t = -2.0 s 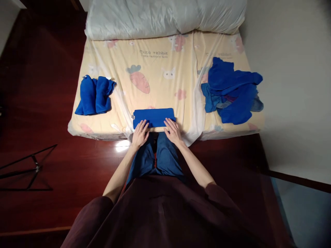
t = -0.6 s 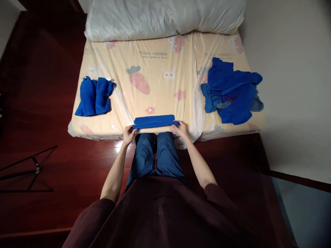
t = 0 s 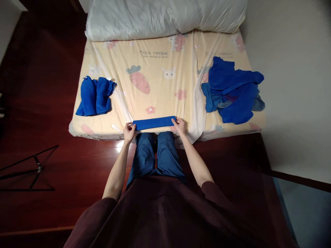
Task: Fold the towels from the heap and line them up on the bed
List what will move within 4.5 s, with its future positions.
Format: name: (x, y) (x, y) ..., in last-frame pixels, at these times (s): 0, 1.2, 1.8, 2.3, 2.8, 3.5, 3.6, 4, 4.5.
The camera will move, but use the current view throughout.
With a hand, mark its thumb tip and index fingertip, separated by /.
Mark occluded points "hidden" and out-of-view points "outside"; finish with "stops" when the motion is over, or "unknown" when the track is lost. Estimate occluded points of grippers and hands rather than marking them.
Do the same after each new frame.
blue towel: (155, 123) (157, 122) (156, 122) (135, 106) (110, 96) (105, 93) stops
left hand: (135, 124)/(133, 124) (144, 122)/(145, 118) (145, 126)/(145, 122) (133, 120)/(130, 115) (113, 109)/(111, 105) (116, 122)/(100, 116) (131, 140)/(123, 131) (149, 152)/(147, 139) (150, 146)/(147, 135)
right hand: (172, 118)/(174, 119) (170, 127)/(170, 128) (168, 114)/(171, 118) (129, 98)/(132, 93) (92, 89)/(96, 83) (114, 98)/(119, 84) (135, 114)/(139, 105) (156, 158)/(152, 158) (161, 151)/(157, 148)

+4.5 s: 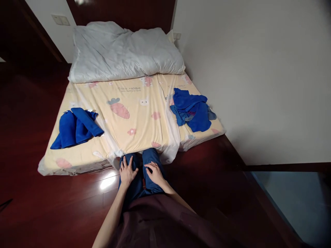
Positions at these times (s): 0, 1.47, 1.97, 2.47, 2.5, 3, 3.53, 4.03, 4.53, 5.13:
blue towel: (193, 107) (229, 80) (215, 84) (193, 92) (192, 92) (145, 136) (158, 114) (164, 118) (144, 141) (146, 147)
left hand: (136, 167)/(132, 157) (136, 165)/(131, 156) (136, 165)/(131, 156) (152, 154)/(147, 141) (154, 152)/(147, 137) (133, 149)/(131, 136) (143, 167)/(143, 164) (89, 173)/(88, 173) (64, 166)/(66, 168) (67, 168)/(70, 164)
right hand: (147, 169)/(143, 167) (268, 65)/(278, 51) unknown

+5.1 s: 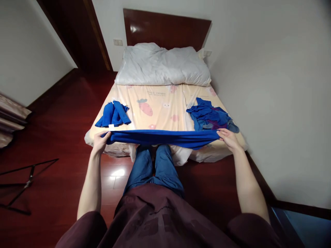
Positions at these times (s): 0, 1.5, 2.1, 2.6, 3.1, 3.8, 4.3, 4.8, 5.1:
blue towel: (163, 138) (159, 129) (161, 125) (162, 128) (164, 128) (164, 128) (160, 127) stops
left hand: (111, 132)/(110, 132) (129, 112)/(128, 113) (139, 123)/(138, 117) (128, 139)/(125, 135) (126, 138)/(127, 136) (139, 119)/(134, 116) (142, 118)/(137, 114) (141, 119)/(135, 115) (139, 118)/(134, 115)
right hand: (216, 132)/(217, 131) (190, 119)/(190, 119) (184, 128)/(185, 123) (194, 139)/(195, 137) (199, 140)/(200, 140) (184, 124)/(189, 122) (183, 120)/(188, 117) (188, 122)/(193, 119) (189, 124)/(192, 120)

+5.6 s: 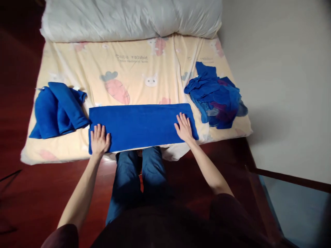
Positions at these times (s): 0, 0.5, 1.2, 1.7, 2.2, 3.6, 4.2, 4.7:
left hand: (108, 134)/(102, 125) (109, 141)/(103, 132) (111, 114)/(101, 107) (109, 127)/(100, 119) (116, 176)/(107, 166) (117, 164)/(115, 154) (130, 180)/(125, 168) (130, 179)/(125, 168)
right hand: (179, 123)/(180, 115) (182, 131)/(187, 123) (177, 110)/(182, 104) (182, 118)/(187, 112) (171, 156)/(175, 145) (149, 174)/(156, 161) (145, 155)/(144, 153) (146, 151)/(146, 149)

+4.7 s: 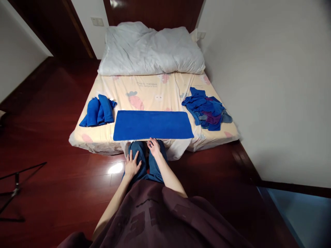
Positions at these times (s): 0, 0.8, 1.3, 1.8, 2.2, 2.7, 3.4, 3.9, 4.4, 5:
blue towel: (153, 125) (153, 125) (154, 123) (154, 125) (154, 123) (156, 120) (160, 89) (144, 106) (148, 120) (150, 96)
left hand: (140, 161)/(137, 152) (139, 160)/(137, 152) (150, 114)/(150, 114) (154, 113)/(153, 114) (155, 108)/(153, 111) (155, 103)/(154, 107) (128, 49)/(125, 61) (103, 73)/(103, 80) (123, 93)/(121, 97) (126, 105)/(125, 107)

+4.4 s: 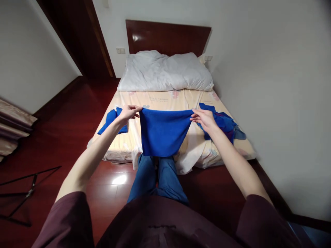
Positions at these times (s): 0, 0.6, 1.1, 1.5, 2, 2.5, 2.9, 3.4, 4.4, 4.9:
blue towel: (163, 131) (165, 110) (161, 132) (161, 134) (161, 135) (160, 136) (160, 137) (161, 137) (160, 130) (160, 130)
left hand: (144, 107)/(141, 110) (144, 116)/(142, 118) (145, 143)/(144, 146) (146, 148)/(144, 150) (146, 148)/(143, 152) unknown
right hand: (191, 106)/(194, 112) (187, 116)/(187, 121) (175, 144)/(177, 150) (176, 148)/(178, 152) (175, 148)/(178, 151) (171, 127)/(174, 130) (172, 121)/(172, 123) (171, 122)/(171, 121) (160, 121)/(161, 117) (161, 123)/(162, 120)

